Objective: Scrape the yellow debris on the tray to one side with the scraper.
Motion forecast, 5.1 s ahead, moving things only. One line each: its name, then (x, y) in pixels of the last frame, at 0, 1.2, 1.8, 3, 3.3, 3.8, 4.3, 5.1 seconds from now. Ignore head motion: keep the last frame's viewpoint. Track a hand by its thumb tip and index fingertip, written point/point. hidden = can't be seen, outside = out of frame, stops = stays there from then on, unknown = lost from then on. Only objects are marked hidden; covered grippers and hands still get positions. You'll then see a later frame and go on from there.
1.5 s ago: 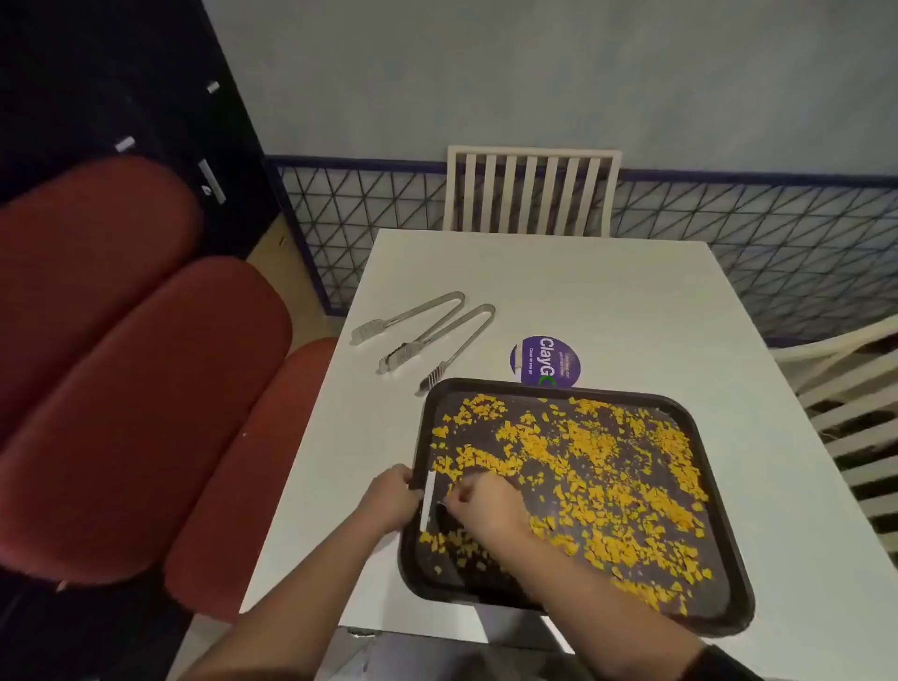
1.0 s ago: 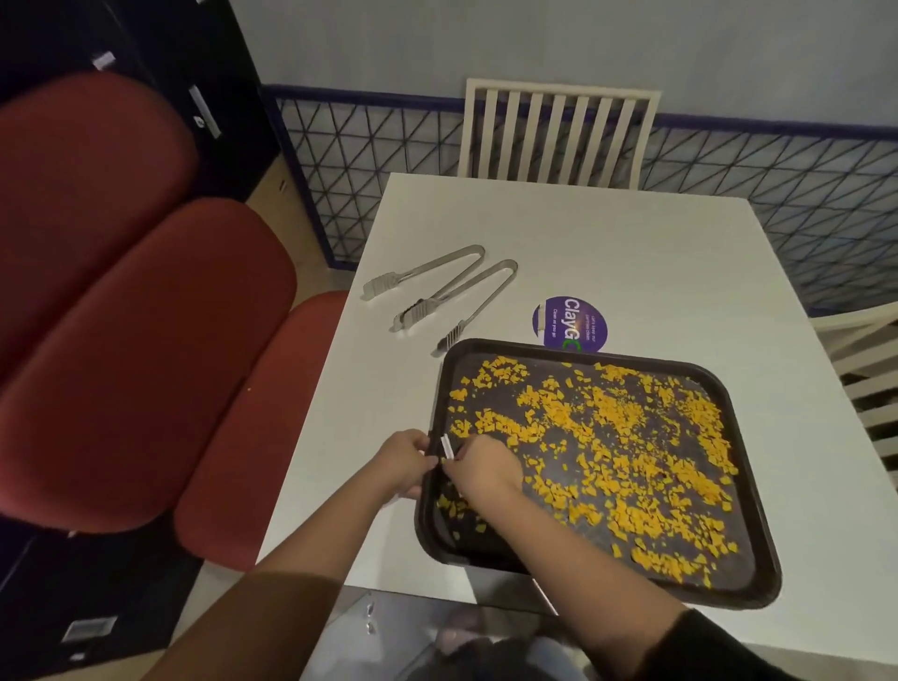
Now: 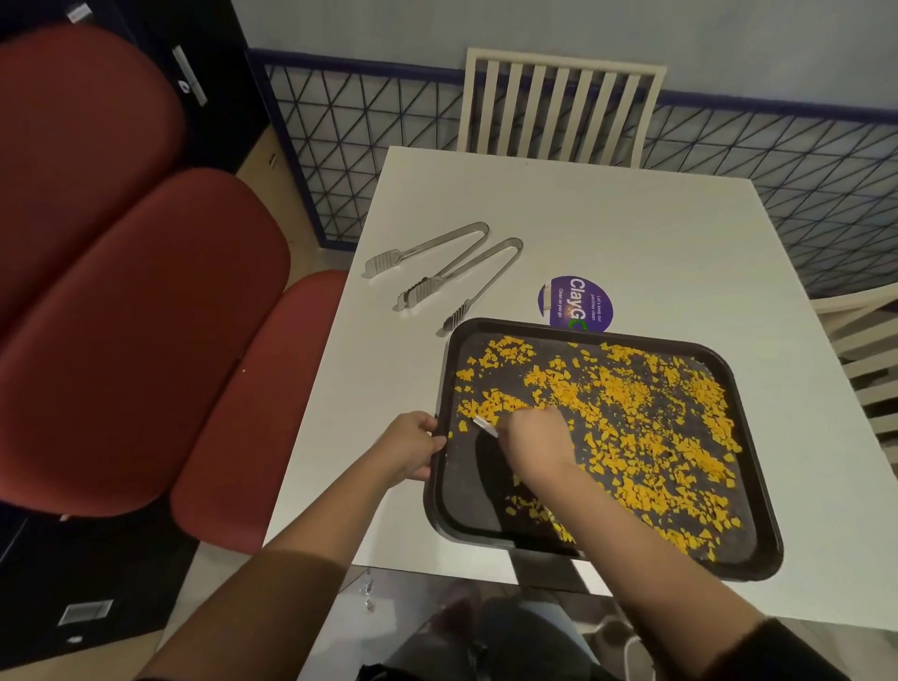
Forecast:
small white scraper: (487, 427) (468, 445) (493, 344) (492, 382) (548, 368) (479, 426) (508, 419) (510, 447)
yellow crumb debris: (620, 433) (626, 427) (639, 432) (643, 436) (649, 437) (642, 438) stops
left hand: (443, 441)/(446, 433) (442, 392)/(444, 394) (438, 400)/(445, 416) (456, 393)/(455, 396) (455, 395)/(459, 397) (454, 393)/(460, 397) (463, 394)/(451, 387) (453, 415)/(448, 394)
right hand: (512, 428)/(506, 439) (493, 447)/(484, 454) (512, 351)/(504, 359) (508, 389)/(501, 402) (564, 375)/(555, 385) (490, 472)/(498, 467) (522, 425)/(518, 425) (524, 459)/(518, 453)

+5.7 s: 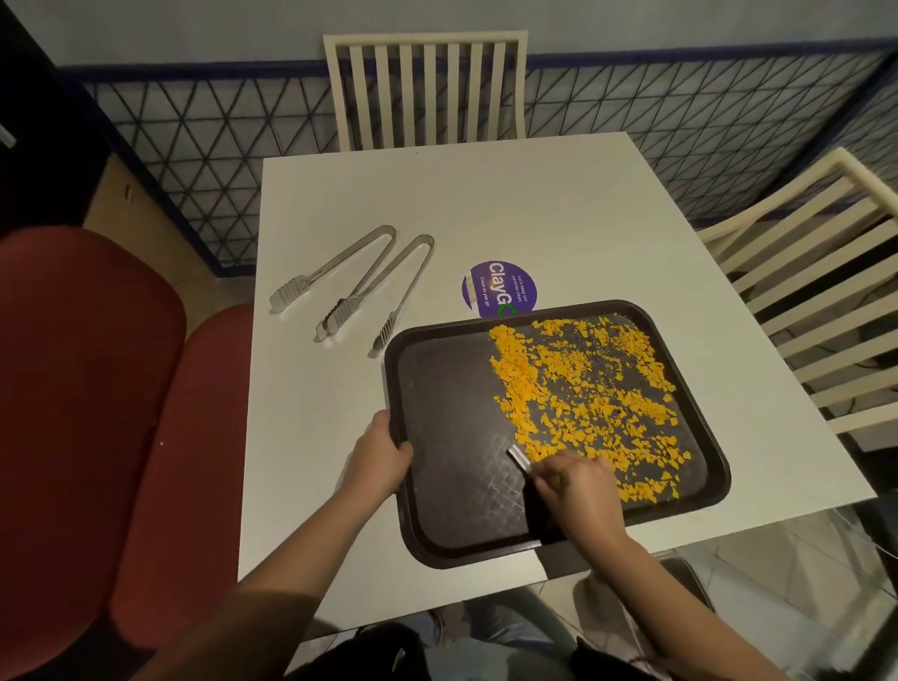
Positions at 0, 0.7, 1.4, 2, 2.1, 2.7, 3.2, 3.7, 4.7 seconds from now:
small white scraper: (521, 459) (543, 443) (569, 460) (590, 454) (595, 442) (633, 463) (660, 493) (677, 497) (661, 448)
yellow crumb debris: (586, 402) (591, 390) (594, 389) (591, 386) (593, 384) (589, 391) (591, 394) (595, 393) (585, 390)
left hand: (411, 439)/(398, 415) (423, 463)/(399, 422) (420, 467)/(400, 447) (415, 471)/(394, 446) (416, 473)/(392, 444) (420, 472)/(390, 445) (418, 475)/(389, 444) (416, 477)/(386, 443) (414, 476)/(381, 444)
right hand: (535, 485)/(529, 478) (559, 456)/(553, 455) (587, 482)/(580, 472) (613, 479)/(606, 469) (615, 457)/(610, 450) (659, 482)/(650, 469) (682, 497)/(680, 498) (698, 496)/(695, 496) (686, 455)/(683, 455)

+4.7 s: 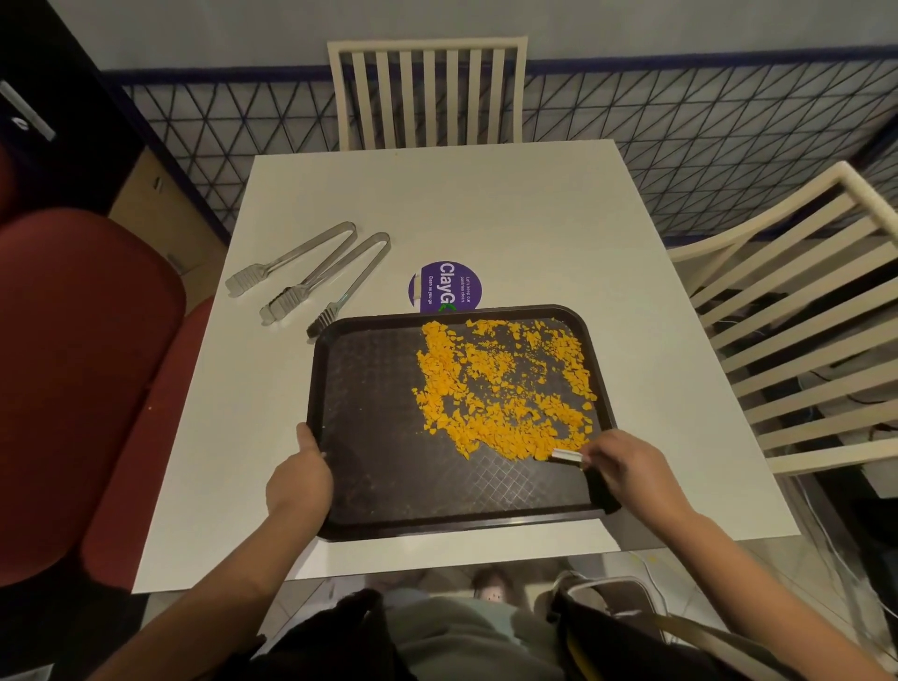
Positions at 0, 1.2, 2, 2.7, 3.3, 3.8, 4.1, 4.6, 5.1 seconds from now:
small white scraper: (568, 456) (549, 465) (521, 469) (484, 452) (454, 422) (444, 409) (392, 464) (443, 402) (426, 399)
yellow crumb debris: (502, 392) (501, 387) (498, 384) (498, 380) (501, 373) stops
right hand: (593, 466)/(586, 465) (572, 472)/(569, 469) (548, 475)/(541, 471) (503, 447)/(498, 448) (475, 422)/(472, 426) (467, 412)/(465, 420) (414, 459)/(411, 465) (464, 408)/(461, 415) (450, 413)/(449, 420)

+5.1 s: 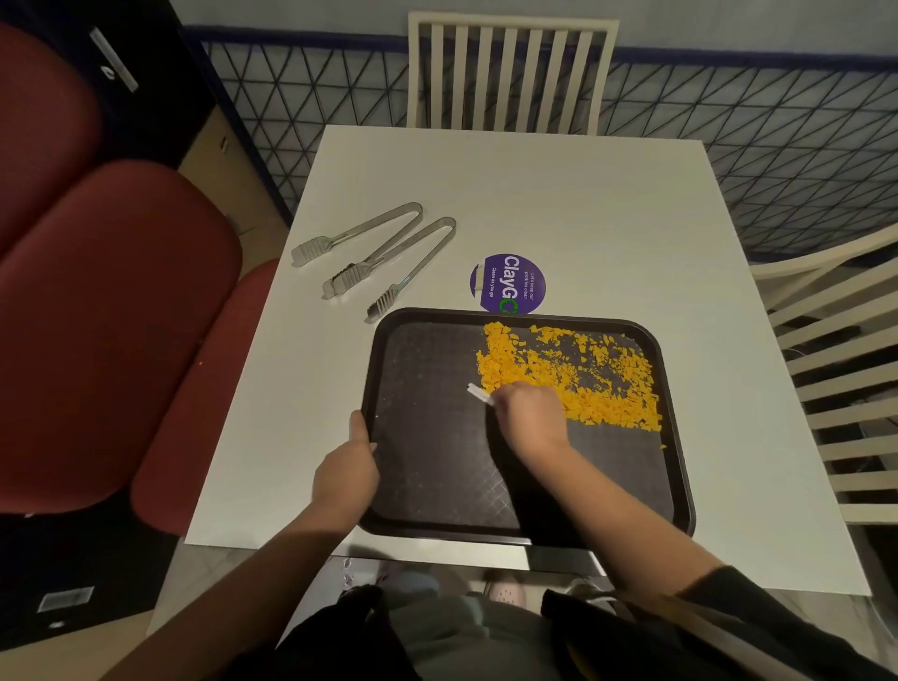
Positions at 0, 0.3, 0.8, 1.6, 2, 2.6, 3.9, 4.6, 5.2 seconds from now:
small white scraper: (481, 395) (452, 401) (495, 365) (492, 365) (424, 362) (459, 347) (546, 358) (576, 382) (599, 402)
yellow crumb debris: (567, 376) (566, 376) (582, 376) (574, 371) (562, 373) (579, 377) (603, 365) stops
left hand: (376, 446)/(360, 411) (376, 429)/(362, 418) (382, 418)/(368, 403) (375, 425)/(378, 428) stops
right hand: (505, 413)/(502, 420) (468, 406)/(467, 408) (518, 377)/(511, 381) (511, 380)/(507, 391) (444, 387)/(443, 392) (473, 356)/(473, 363) (562, 370)/(557, 389) (591, 397)/(586, 409) (619, 417)/(615, 421)

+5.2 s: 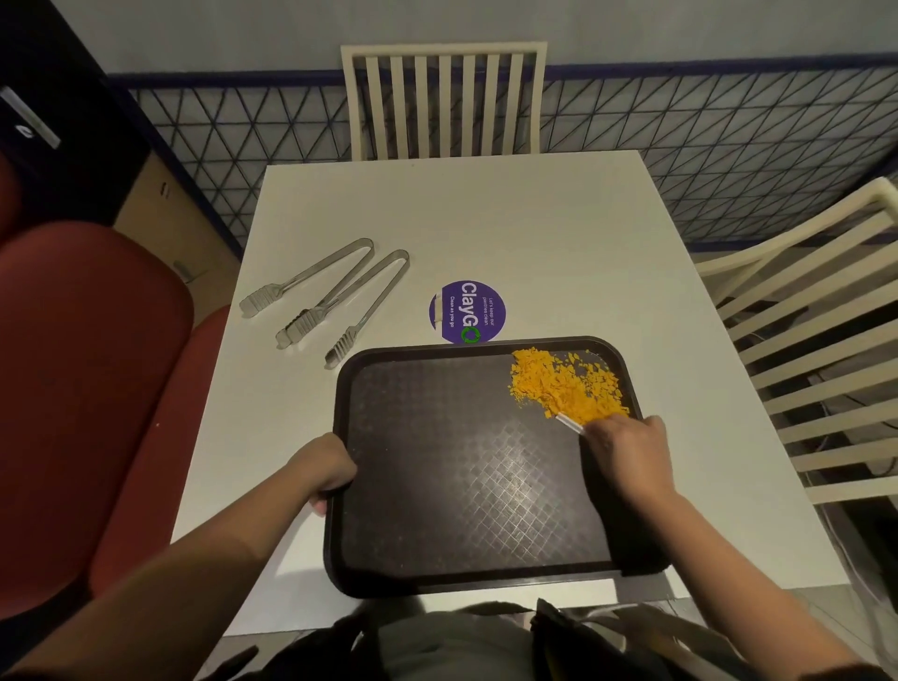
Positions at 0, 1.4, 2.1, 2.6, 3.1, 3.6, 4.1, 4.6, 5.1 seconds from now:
small white scraper: (570, 423) (592, 449) (542, 424) (493, 417) (500, 382) (533, 365) (524, 365) (517, 371) (491, 371)
yellow crumb debris: (567, 386) (569, 386) (568, 379) (568, 377) (576, 374) (588, 365) (591, 373) (592, 374) (585, 380)
right hand: (590, 437)/(587, 440) (621, 456)/(612, 451) (566, 432)/(557, 426) (517, 434)/(517, 438) (521, 389)/(517, 401) (549, 375)/(548, 388) (542, 377)/(535, 383) (540, 384)/(531, 390) (513, 384)/(503, 388)

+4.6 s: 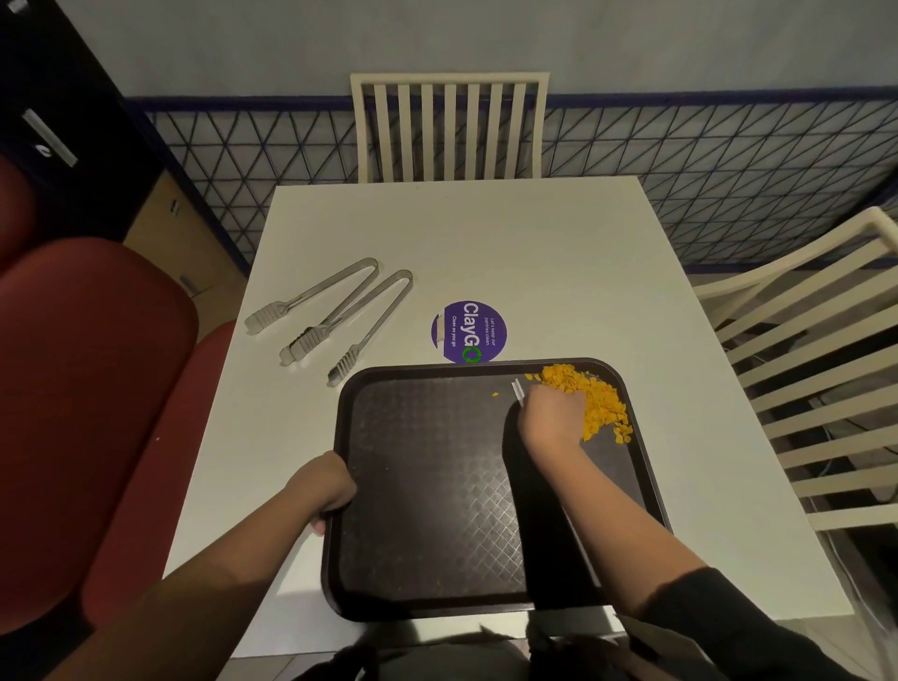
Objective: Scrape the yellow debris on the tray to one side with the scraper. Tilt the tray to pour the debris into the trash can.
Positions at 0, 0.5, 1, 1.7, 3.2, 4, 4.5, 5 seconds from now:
dark brown serving tray: (488, 479) (489, 480) (488, 482) (488, 489) outside outside outside outside
small white scraper: (518, 392) (491, 392) (536, 394) outside stops
yellow crumb debris: (592, 396) (584, 403) (581, 385) outside stops
left hand: (347, 500)/(341, 500) (345, 494)/(338, 486) (346, 490)/(336, 485) (334, 474)/(338, 489) outside outside outside outside
right hand: (540, 406)/(531, 411) (514, 405)/(504, 409) (576, 404)/(561, 403) (596, 458)/(595, 459) outside outside unknown

